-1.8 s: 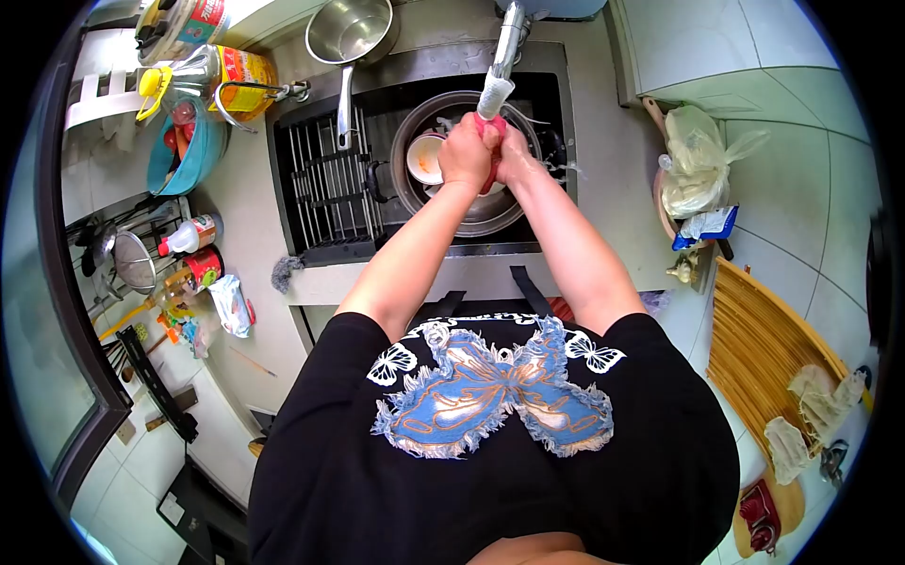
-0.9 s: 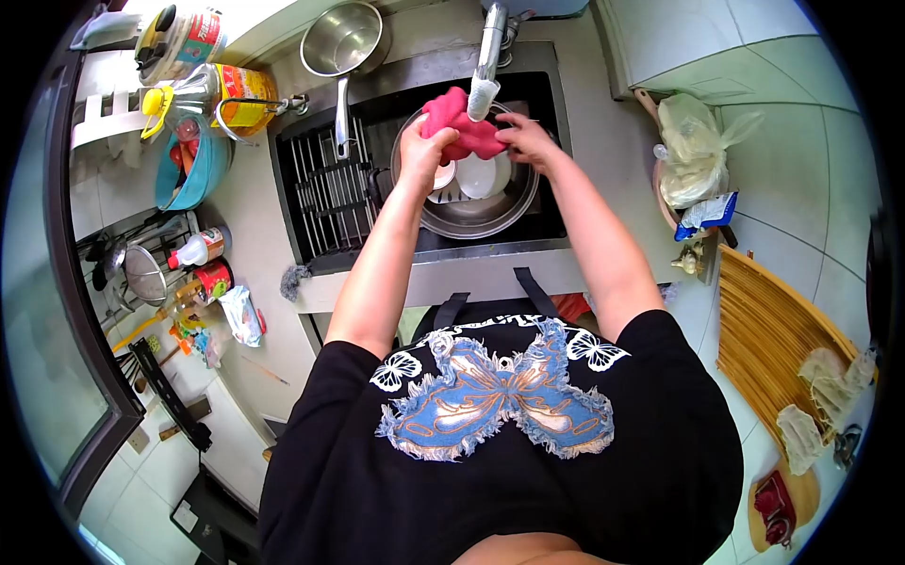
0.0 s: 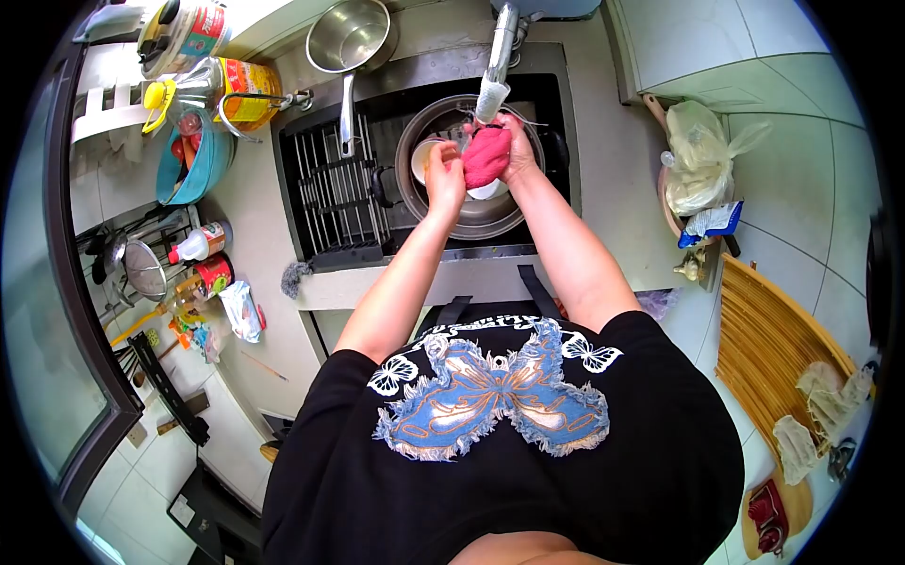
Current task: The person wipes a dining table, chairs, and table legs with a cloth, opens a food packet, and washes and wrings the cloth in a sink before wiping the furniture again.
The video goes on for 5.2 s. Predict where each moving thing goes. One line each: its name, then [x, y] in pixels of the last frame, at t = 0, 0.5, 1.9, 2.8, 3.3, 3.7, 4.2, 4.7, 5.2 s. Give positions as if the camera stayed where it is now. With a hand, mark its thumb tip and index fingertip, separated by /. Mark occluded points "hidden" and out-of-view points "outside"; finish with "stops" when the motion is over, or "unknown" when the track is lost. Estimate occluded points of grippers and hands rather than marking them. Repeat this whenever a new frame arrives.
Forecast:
pink and black cleaning cloth: [486, 155] [491, 134] [479, 169] [492, 173] [485, 188] [478, 192] [505, 187] [500, 229] [505, 233]
chrome faucet lever: [530, 18] [530, 18] [530, 18] [530, 18] [530, 18] [530, 18] [530, 18] [568, 62] [581, 95]
left hand: [461, 158]/[456, 144] [493, 150]/[465, 136] [490, 151]/[483, 160] [458, 140]/[472, 135] [459, 180]/[468, 156] [454, 209]/[427, 190] [485, 196]/[485, 181] [495, 233]/[501, 229] [503, 261]/[505, 257]
right hand: [500, 113]/[481, 115] [490, 96]/[483, 103] [491, 161]/[480, 126] [522, 162]/[530, 137] [512, 152]/[490, 150] [498, 154]/[491, 140] [528, 184]/[532, 164] [572, 63]/[573, 39] [532, 194]/[497, 211]

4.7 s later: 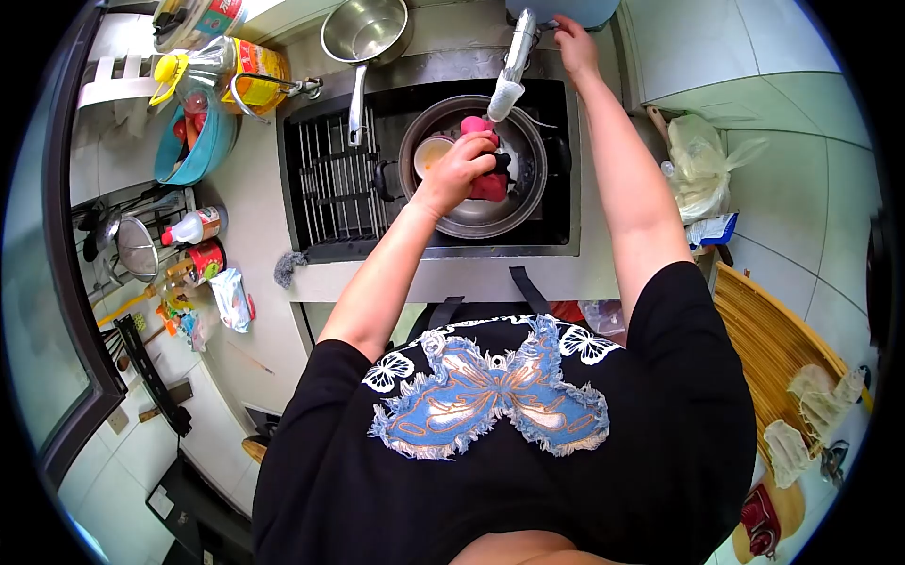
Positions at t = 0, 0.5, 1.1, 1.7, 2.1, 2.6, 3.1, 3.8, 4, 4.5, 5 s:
pink and black cleaning cloth: [488, 167] [492, 173] [481, 192] [487, 185] [482, 186] [482, 202] [482, 212] [490, 205] [489, 201] [492, 222] [477, 195]
left hand: [483, 172]/[489, 166] [490, 192]/[491, 184] [470, 195]/[471, 178] [476, 225]/[502, 194] [476, 194]/[465, 178] [489, 233]/[476, 227] [487, 239]/[489, 235] [476, 218]/[490, 197] [487, 219]/[474, 205] [501, 257]/[491, 247] [496, 218]/[491, 200]
right hand: [557, 36]/[558, 17] [518, 141]/[486, 164] [499, 153]/[483, 154] [492, 148]/[487, 149] [483, 140]/[486, 143] [485, 148]/[491, 173] [481, 162]/[465, 168] [493, 167]/[489, 173] [499, 157]/[494, 170] [483, 166]/[498, 193] [466, 153]/[469, 173]

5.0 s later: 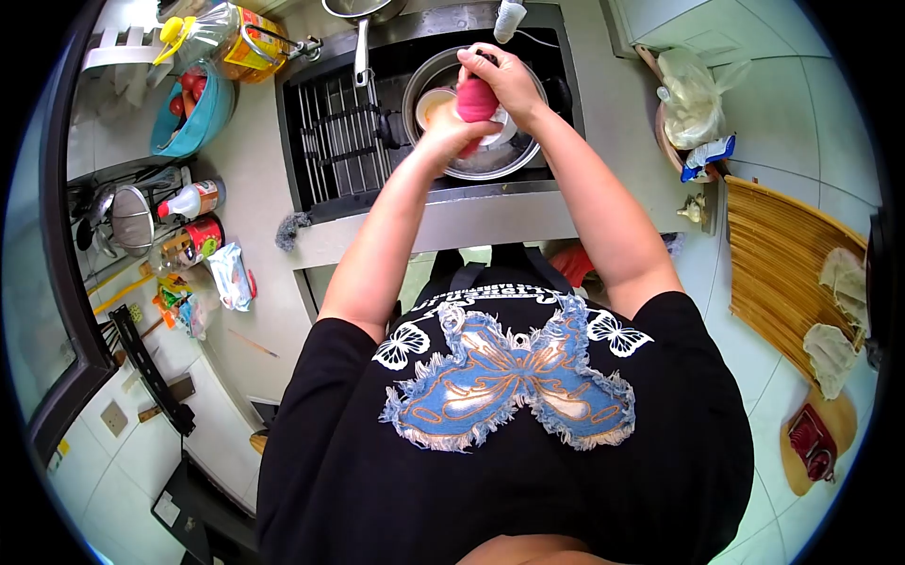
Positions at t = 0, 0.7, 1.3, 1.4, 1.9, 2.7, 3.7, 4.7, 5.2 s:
pink and black cleaning cloth: [475, 102] [465, 111] [554, 265] [567, 291] [606, 396] [603, 433] [620, 438] [632, 440] [638, 426]
left hand: [495, 126]/[489, 114] [481, 144]/[471, 119] [633, 268]/[642, 261] [646, 258]/[653, 266] [637, 391]/[630, 390] [606, 428]/[597, 429] [627, 440]/[619, 437] [644, 433]/[635, 433] [657, 417]/[648, 422]
right hand: [461, 53]/[466, 77] [539, 135]/[496, 116] [583, 238]/[555, 222] [608, 260]/[583, 243] [620, 400]/[624, 388] [646, 426]/[650, 410] [622, 443]/[614, 432] [631, 448]/[630, 442] [630, 439]/[632, 429]

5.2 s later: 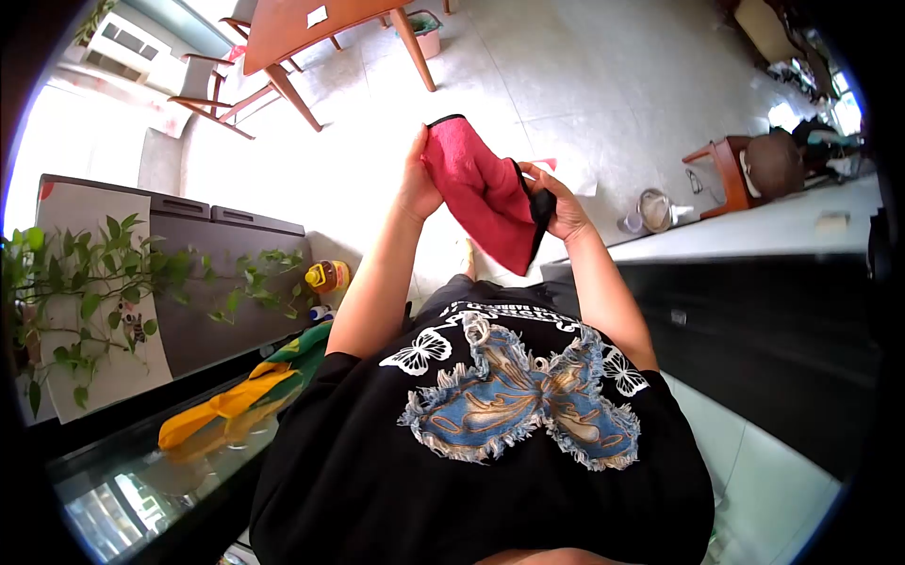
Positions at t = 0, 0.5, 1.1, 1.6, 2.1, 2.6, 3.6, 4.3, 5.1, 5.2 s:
pink and black cleaning cloth: [484, 192] [465, 170] [441, 84] [379, 23] outside outside outside [530, 56] hidden outside
left hand: [418, 127]/[457, 128] [414, 132]/[442, 138] [384, 63]/[408, 76] [374, 6]/[394, 16] outside outside outside [461, 104]/[477, 92] unknown
right hand: [543, 172]/[514, 166] [511, 155]/[495, 151] [472, 61]/[463, 66] outside outside outside [555, 103]/[549, 75] [537, 138]/[560, 137] unknown

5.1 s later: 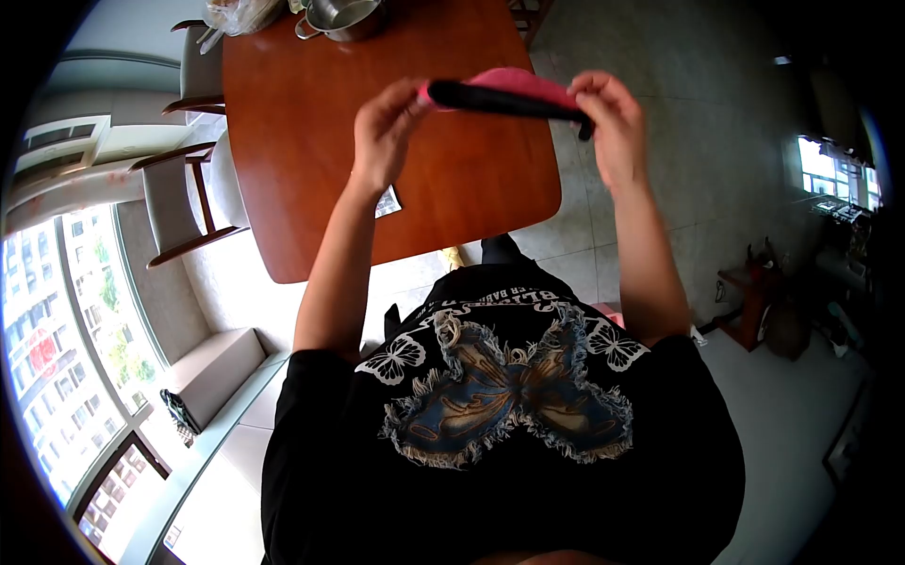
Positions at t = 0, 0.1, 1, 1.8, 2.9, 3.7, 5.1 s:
pink and black cleaning cloth: [505, 96] [491, 112] [469, 167] [473, 43] [325, 93] [310, 210] [238, 170]
small white food packet: [387, 202] [387, 202] [387, 202] [368, 233] [269, 254] [261, 241] [262, 244]
left hand: [426, 99]/[434, 89] [434, 154]/[441, 136] [381, 225]/[361, 199] [374, 245]/[356, 214] [264, 263]/[259, 262] stops
right hand: [581, 98]/[574, 89] [559, 141]/[557, 134] [466, 208]/[449, 168] [456, 53]/[462, 30] [324, 109]/[317, 82] [314, 236]/[296, 214] [229, 204]/[233, 196]

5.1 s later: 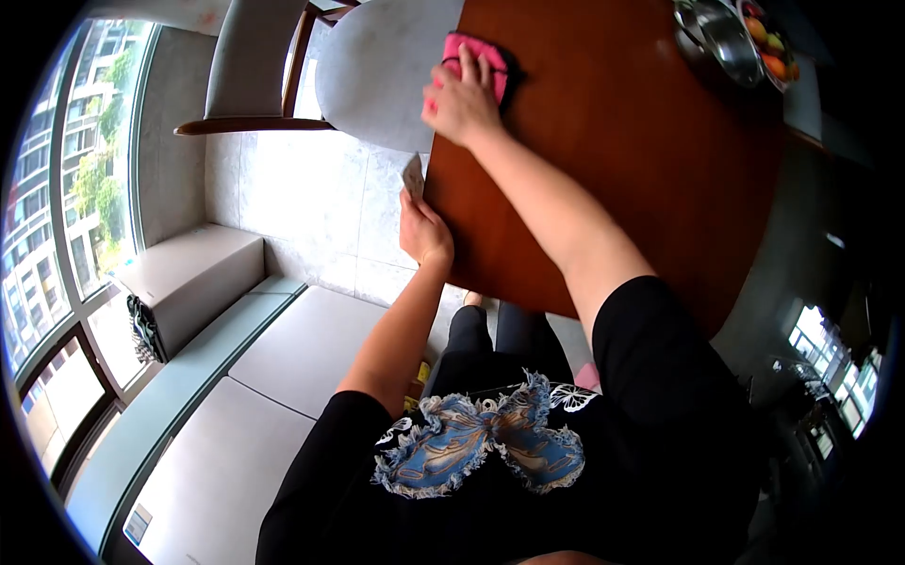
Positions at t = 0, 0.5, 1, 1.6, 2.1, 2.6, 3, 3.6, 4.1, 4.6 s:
pink and black cleaning cloth: [472, 73] [521, 243] [619, 274] [715, 288] [764, 111] [764, 117] [692, 269] [758, 114] [719, 131] [706, 269]
small white food packet: [413, 175] [355, 244] [400, 252] [654, 203] [658, 168] [663, 165] [667, 166] [662, 161] [674, 167] [478, 190]
left hand: [416, 199]/[406, 188] [345, 256]/[346, 244] [387, 263]/[389, 245] [635, 203]/[662, 197] [648, 176]/[669, 170] [651, 177]/[676, 170] [652, 181]/[683, 170] [648, 177]/[676, 164] [659, 176]/[688, 168] [464, 213]/[476, 183]
right hand: [427, 104]/[433, 96] [523, 268]/[492, 254] [575, 289]/[605, 262] [707, 269]/[728, 274] [760, 102]/[771, 100] [758, 107]/[772, 102] [661, 280]/[692, 259] [745, 105]/[758, 96] [700, 139]/[709, 117] [688, 280]/[704, 261]

